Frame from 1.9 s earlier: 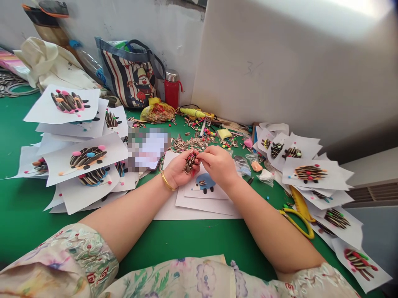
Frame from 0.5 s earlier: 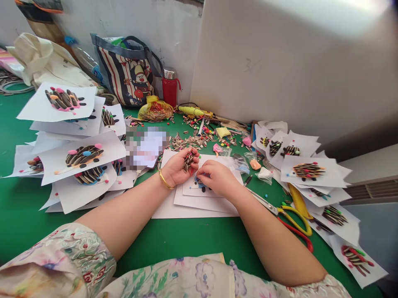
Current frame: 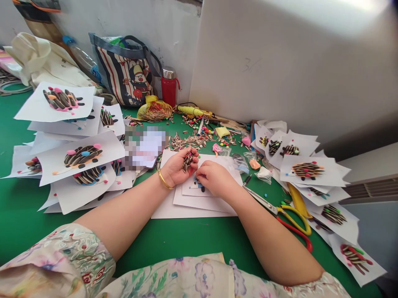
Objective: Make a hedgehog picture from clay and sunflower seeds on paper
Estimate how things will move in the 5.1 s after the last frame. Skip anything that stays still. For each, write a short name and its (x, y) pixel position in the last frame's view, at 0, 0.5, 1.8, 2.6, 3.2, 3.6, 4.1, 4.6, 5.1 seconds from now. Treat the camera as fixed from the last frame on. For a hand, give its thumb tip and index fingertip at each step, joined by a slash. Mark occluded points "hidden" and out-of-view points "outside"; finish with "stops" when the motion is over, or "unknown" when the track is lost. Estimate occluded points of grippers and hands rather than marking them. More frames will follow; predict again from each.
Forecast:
striped sunflower seed: hidden hidden (202, 153) (198, 175) (198, 174) hidden hidden hidden hidden
left hand: (193, 149)/(193, 151) (192, 148)/(194, 150) (190, 148)/(192, 148) (190, 148)/(192, 149) (189, 148)/(191, 148) (183, 144)/(185, 143) (182, 144)/(184, 143) (183, 145)/(186, 144) (186, 147)/(188, 146)
right hand: (200, 175)/(197, 180) (199, 165)/(196, 166) (207, 154)/(204, 156) (203, 173)/(199, 176) (203, 171)/(198, 173) (193, 175)/(193, 176) (229, 147)/(225, 141) (223, 176)/(215, 169) (234, 173)/(225, 167)

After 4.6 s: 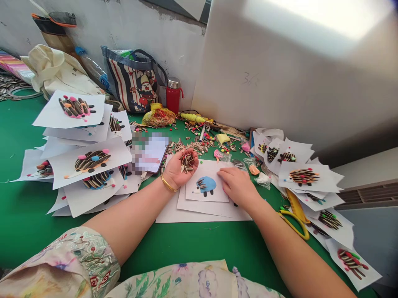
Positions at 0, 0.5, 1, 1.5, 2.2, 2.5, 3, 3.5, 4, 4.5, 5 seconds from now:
right hand: (225, 181)/(217, 174) (236, 178)/(227, 172) (231, 173)/(227, 171) (232, 175)/(231, 179) (201, 171)/(199, 172) (196, 166)/(194, 168) (214, 184)/(208, 183) (210, 187)/(206, 190) (208, 188)/(204, 190) (205, 174)/(201, 172) (208, 161)/(204, 162)

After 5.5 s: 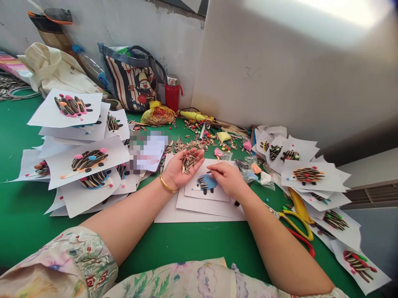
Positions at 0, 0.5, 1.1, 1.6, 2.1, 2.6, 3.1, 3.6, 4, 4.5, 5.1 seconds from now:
small blue clay piece: hidden hidden hidden hidden (232, 177) hidden hidden hidden hidden hidden (230, 167)
right hand: (214, 171)/(206, 169) (208, 174)/(203, 175) (207, 175)/(202, 177) (219, 168)/(212, 165) (235, 179)/(232, 179) (232, 169)/(229, 171) (231, 168)/(231, 170) (202, 168)/(199, 163) (195, 166)/(197, 166) (214, 173)/(212, 174) (211, 176)/(208, 179)

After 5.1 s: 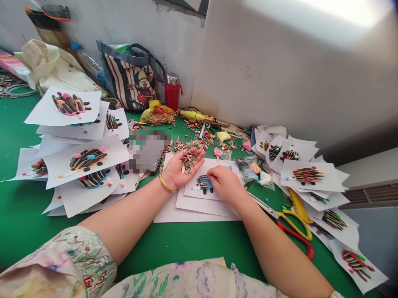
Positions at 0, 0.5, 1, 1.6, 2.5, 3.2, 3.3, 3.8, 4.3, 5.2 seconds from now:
striped sunflower seed: hidden hidden hidden hidden hidden hidden hidden (217, 164) (218, 170) (205, 179)
right hand: (210, 176)/(207, 179) (208, 177)/(205, 179) (207, 174)/(204, 176) (188, 161)/(185, 162) (193, 156)/(189, 158) (190, 164)/(183, 163) (193, 161)/(186, 158) (221, 164)/(219, 165) (223, 172)/(219, 171) (209, 179)/(204, 181)

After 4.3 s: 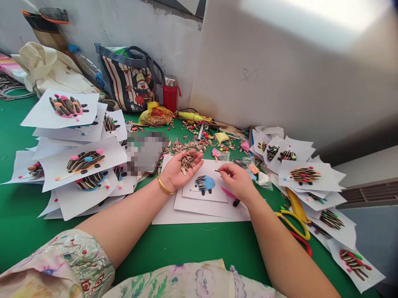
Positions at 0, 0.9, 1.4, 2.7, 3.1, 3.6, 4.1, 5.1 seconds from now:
striped sunflower seed: (216, 171) (203, 180) (203, 181) hidden hidden hidden hidden hidden
right hand: (221, 172)/(217, 172) (207, 180)/(203, 182) (207, 180)/(202, 182) (196, 161)/(192, 162) (214, 176)/(208, 176) (212, 184)/(207, 185) (209, 183)/(205, 185) (196, 153)/(193, 155)

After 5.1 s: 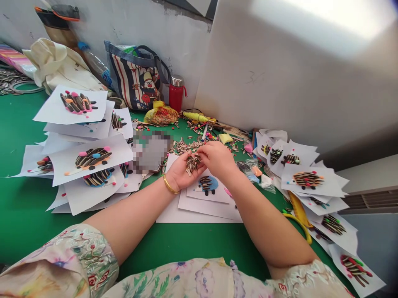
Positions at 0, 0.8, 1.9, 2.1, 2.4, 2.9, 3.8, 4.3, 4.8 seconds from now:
striped sunflower seed: (197, 154) (212, 167) (210, 176) (210, 176) (210, 178) hidden hidden hidden hidden
striped sunflower seed: hidden hidden hidden hidden hidden hidden (200, 155) (220, 159) (220, 175)
right hand: (201, 153)/(198, 155) (216, 168)/(213, 169) (213, 175)/(210, 178) (213, 175)/(209, 177) (215, 174)/(211, 174) (199, 160)/(193, 159) (207, 156)/(202, 156) (225, 162)/(220, 159) (224, 176)/(218, 173)

